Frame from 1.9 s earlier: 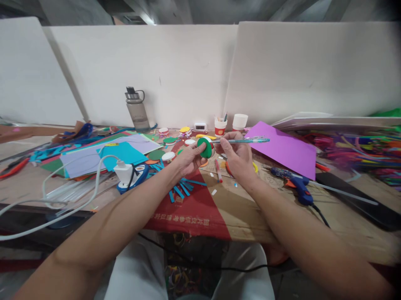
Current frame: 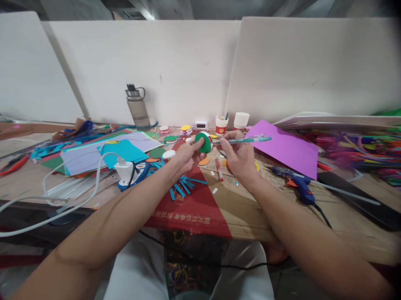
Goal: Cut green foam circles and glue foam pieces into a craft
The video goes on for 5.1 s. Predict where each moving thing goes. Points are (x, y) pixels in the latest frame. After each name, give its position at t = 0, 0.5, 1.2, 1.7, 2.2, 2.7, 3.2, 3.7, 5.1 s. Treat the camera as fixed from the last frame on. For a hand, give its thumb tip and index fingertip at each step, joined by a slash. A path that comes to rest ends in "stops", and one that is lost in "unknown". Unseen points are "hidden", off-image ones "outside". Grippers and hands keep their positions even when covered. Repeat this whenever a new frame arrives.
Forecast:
green foam disc: (203, 142) (203, 143) (204, 143) (205, 144) (209, 150) (208, 142) (209, 146) stops
teal pen: (243, 141) (243, 141) (242, 143) (243, 144) (229, 153) (235, 150) (250, 141) (248, 135) (246, 139)
left hand: (206, 136)/(205, 139) (207, 137)/(205, 139) (208, 139)/(206, 140) (210, 139)/(207, 140) (215, 153)/(211, 147) (212, 140)/(206, 139) (214, 147)/(213, 141) (213, 148)/(214, 142) (214, 149)/(215, 145)
right hand: (221, 140)/(223, 141) (221, 140)/(223, 142) (221, 143)/(222, 143) (227, 135)/(223, 135) (216, 150)/(217, 141) (216, 147)/(221, 136) (229, 134)/(228, 133) (228, 134)/(226, 137) (222, 141)/(224, 144)

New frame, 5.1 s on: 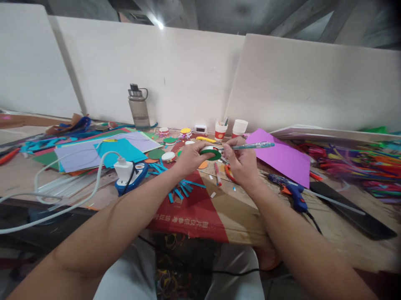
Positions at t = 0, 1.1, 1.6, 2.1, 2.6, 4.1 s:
green foam disc: (211, 153) (211, 154) (211, 155) (211, 156) (212, 156) (199, 146)
teal pen: (247, 147) (247, 147) (248, 149) (246, 149) (245, 150) (229, 160)
left hand: (215, 154)/(216, 150) (214, 155)/(217, 150) (215, 156)/(220, 151) (214, 157)/(219, 151) (216, 157)/(220, 151) (203, 145)/(202, 141)
right hand: (224, 146)/(225, 149) (224, 147)/(225, 151) (223, 149)/(224, 151) (222, 149)/(222, 153) (222, 149)/(221, 153) (220, 157)/(215, 156)

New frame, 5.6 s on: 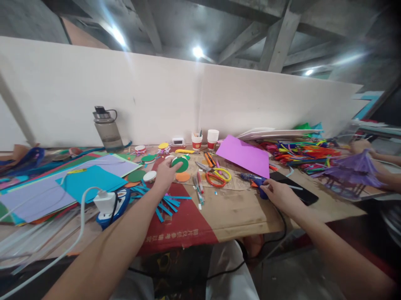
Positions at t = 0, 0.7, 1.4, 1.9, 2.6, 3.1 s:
purple sheet: (244, 156) (241, 152) (241, 130) (231, 118) (222, 118) (216, 129)
left hand: (184, 163)/(181, 160) (184, 162)/(182, 159) (186, 163)/(183, 162) (188, 165)/(184, 164) (190, 166)/(187, 165) (190, 166)/(187, 167)
right hand: (263, 187)/(262, 190) (232, 167)/(236, 156) (248, 121)/(246, 121) (225, 105)/(225, 107) (228, 107)/(221, 108) (226, 127)/(224, 128)

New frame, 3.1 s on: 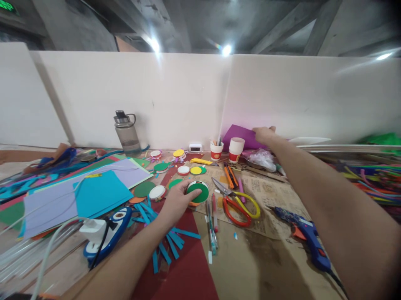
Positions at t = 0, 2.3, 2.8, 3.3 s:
purple sheet: (243, 137) (253, 141) stops
black smartphone: hidden (358, 238) (342, 219) hidden
right hand: (256, 135)/(253, 134) (355, 244)/(369, 248) (334, 226)/(353, 225) unknown

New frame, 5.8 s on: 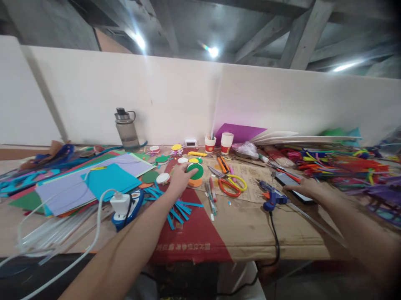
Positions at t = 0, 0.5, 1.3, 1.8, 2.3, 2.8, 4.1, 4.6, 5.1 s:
green foam disc: (195, 171) (192, 168) (193, 167) (194, 168) (206, 175) (200, 170) (208, 175) (210, 174) (212, 172)
green foam disc with white rim: hidden hidden hidden hidden hidden hidden (200, 177) (203, 187) (205, 196)
blue hot glue gun: (272, 195) (272, 195) (266, 166) (243, 165) (248, 171) stops
left hand: (199, 169)/(196, 166) (196, 165)/(192, 162) (196, 165)/(194, 161) (198, 166)/(194, 162) (210, 173)/(208, 170) (204, 167)/(203, 166) (200, 162)/(210, 167) unknown

